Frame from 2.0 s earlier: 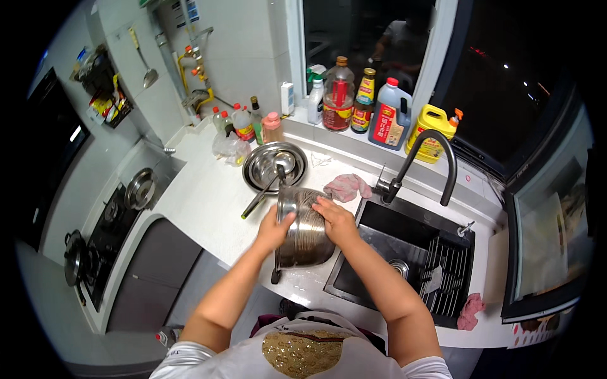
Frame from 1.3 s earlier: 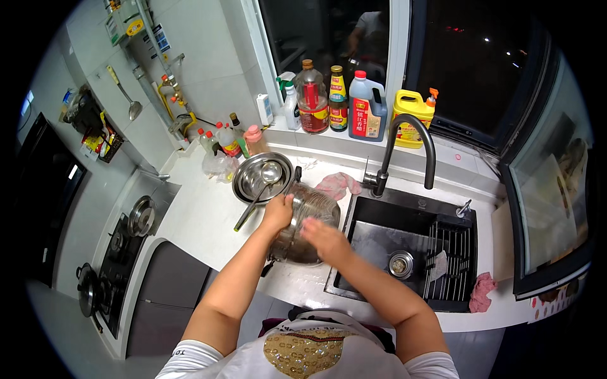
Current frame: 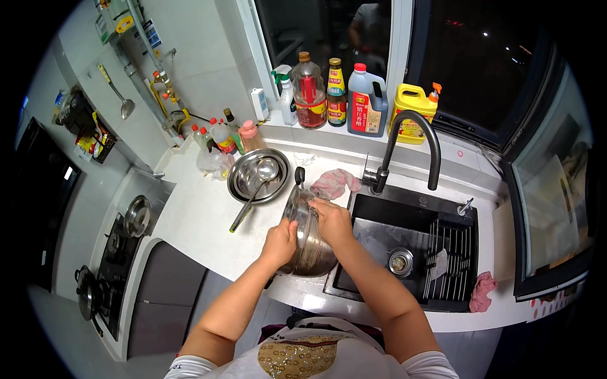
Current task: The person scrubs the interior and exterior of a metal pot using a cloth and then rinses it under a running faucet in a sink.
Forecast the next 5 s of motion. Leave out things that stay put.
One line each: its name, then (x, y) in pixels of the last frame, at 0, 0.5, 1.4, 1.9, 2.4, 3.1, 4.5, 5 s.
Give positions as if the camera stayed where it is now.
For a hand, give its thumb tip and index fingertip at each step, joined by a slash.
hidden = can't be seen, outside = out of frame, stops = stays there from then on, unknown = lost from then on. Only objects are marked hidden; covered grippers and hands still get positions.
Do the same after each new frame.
steel pot with black handles: (308, 236) (310, 237) (303, 239) (304, 241) (303, 248) (298, 247) stops
steel wool scrubber: (313, 208) hidden hidden hidden hidden (331, 233) hidden hidden
left hand: (295, 221)/(288, 230) (296, 229)/(289, 234) (280, 232)/(274, 230) (287, 214)/(274, 230) (283, 229)/(268, 245) (275, 231)/(263, 249) (281, 226)/(267, 240) (277, 225)/(264, 241)
right hand: (317, 219)/(309, 210) (318, 211)/(308, 201) (329, 252)/(317, 245) (324, 242)/(313, 236) (326, 237)/(316, 230) (331, 249)/(323, 241) (324, 246)/(315, 240) (333, 255)/(324, 250)

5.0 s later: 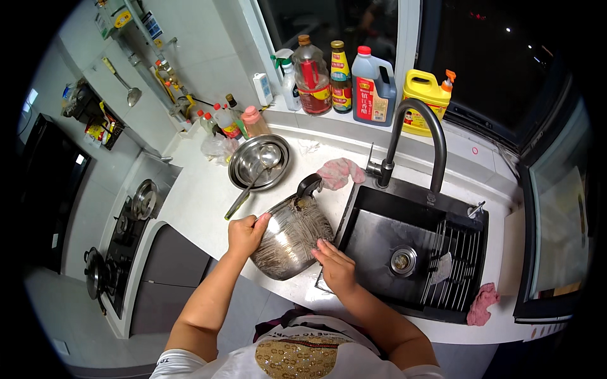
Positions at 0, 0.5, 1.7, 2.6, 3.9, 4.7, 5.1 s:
steel pot with black handles: (290, 238) (289, 241) (297, 239) (304, 237) (302, 224) stops
left hand: (268, 216)/(256, 230) (275, 219)/(260, 232) (284, 218)/(267, 231) (297, 213)/(278, 225) (302, 191)/(288, 202) stops
right hand: (324, 251)/(314, 246) (328, 237)/(317, 229) (316, 252)/(306, 245) (310, 256)/(303, 247) (314, 259)/(308, 251) (304, 260)/(299, 250) (304, 254)/(300, 242)

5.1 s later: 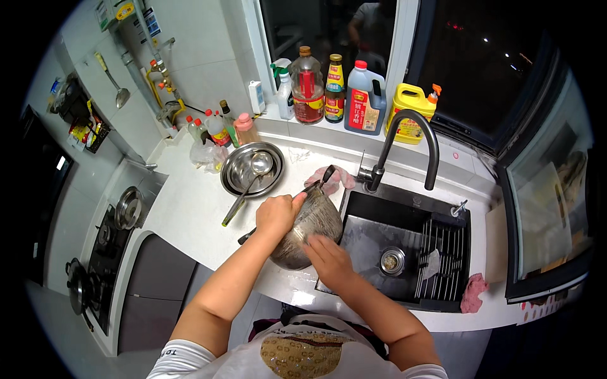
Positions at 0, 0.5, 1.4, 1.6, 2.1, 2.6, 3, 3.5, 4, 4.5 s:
steel pot with black handles: (305, 228) (306, 228) (306, 228) (306, 228) (302, 227) (304, 229) (298, 230) (297, 233) (295, 236) (291, 246)
steel wool scrubber: hidden (318, 248) (316, 240) (315, 239) (334, 216) hidden hidden hidden (320, 201) (320, 217)
left hand: (305, 196)/(290, 208) (305, 195)/(289, 208) (306, 193)/(290, 206) (306, 195)/(290, 206) (298, 193)/(283, 208) (300, 196)/(284, 210) (290, 201)/(274, 216) (282, 209)/(267, 223) (274, 222)/(260, 235) (259, 238)/(247, 250)
right hand: (312, 254)/(307, 243) (321, 260)/(317, 250) (323, 243)/(318, 237) (325, 242)/(319, 234) (331, 229)/(326, 222) (312, 243)/(304, 232) (333, 234)/(330, 223) (309, 236)/(298, 226) (323, 218)/(315, 206) (322, 222)/(318, 213)

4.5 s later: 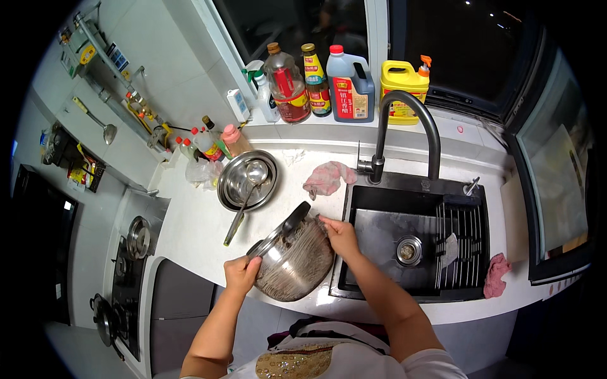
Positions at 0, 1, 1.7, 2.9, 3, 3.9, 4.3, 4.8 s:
steel wool scrubber: (320, 221) hidden hidden hidden hidden hidden hidden (292, 263)
left hand: (258, 255)/(249, 269) (268, 254)/(256, 249) (284, 233)/(266, 248) (285, 226)/(270, 241) (281, 225)/(266, 241) (279, 233)/(264, 249) (274, 233)/(260, 250) (279, 231)/(263, 248)
right hand: (323, 226)/(316, 217) (321, 271)/(311, 265) (305, 275)/(295, 266) (301, 269)/(294, 259) (301, 269)/(295, 258) (314, 236)/(304, 230) (318, 242)/(308, 236) (311, 266)/(298, 262)

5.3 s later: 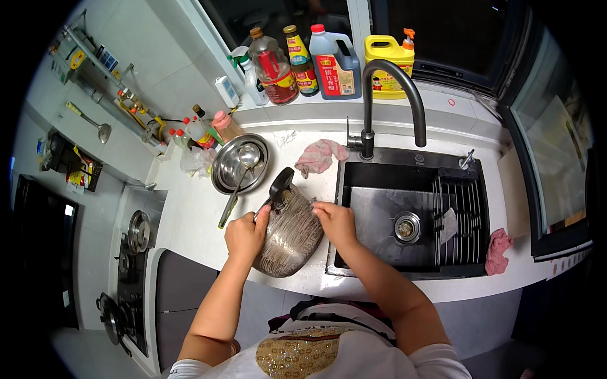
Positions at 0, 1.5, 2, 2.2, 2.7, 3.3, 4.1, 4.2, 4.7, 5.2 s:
steel pot with black handles: (287, 232) (286, 235) (284, 235) (284, 234) (281, 227) (281, 228) (275, 224) (276, 219) stops
steel wool scrubber: (314, 204) hidden (309, 204) (309, 206) (310, 209) (304, 210) (345, 236) (353, 234) (337, 158) (321, 159)
left hand: (269, 210)/(255, 228) (270, 214)/(256, 232) (263, 216)/(253, 236) (261, 212)/(252, 233) (259, 200)/(251, 219) (261, 196)/(256, 210) (277, 209)/(272, 201) (282, 190)/(271, 186) (289, 183)/(262, 181) (282, 183)/(266, 188)
right hand: (312, 215)/(310, 209) (302, 218)/(298, 215) (308, 214)/(307, 208) (307, 239)/(301, 234) (307, 220)/(302, 217) (302, 219)/(298, 215) (341, 231)/(344, 224) (353, 224)/(354, 216) (341, 147)/(354, 137) (323, 151)/(339, 134)

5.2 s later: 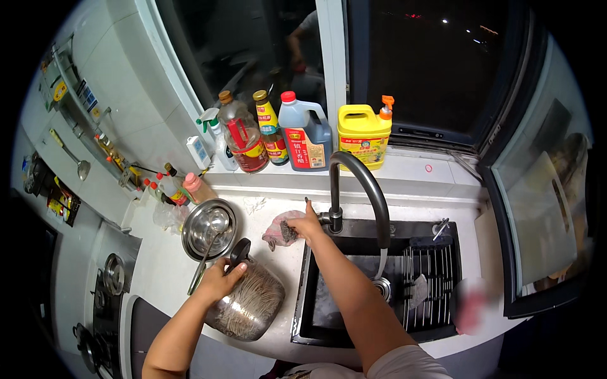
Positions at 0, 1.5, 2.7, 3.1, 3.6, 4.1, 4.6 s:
steel pot with black handles: (243, 299) (364, 284) (356, 293) (356, 292) (357, 301) stops
steel wool scrubber: (287, 231) (383, 275) hidden hidden hidden hidden hidden
left hand: (244, 266)/(231, 264) (360, 267)/(360, 270) (310, 201)/(308, 191) (309, 203)/(306, 191) (384, 258)/(385, 261) (382, 252)/(370, 253) (373, 249)/(374, 243)
right hand: (289, 225)/(307, 204) (376, 269)/(378, 266) (369, 290)/(373, 287) (370, 290)/(374, 286) (364, 289)/(367, 286) stops

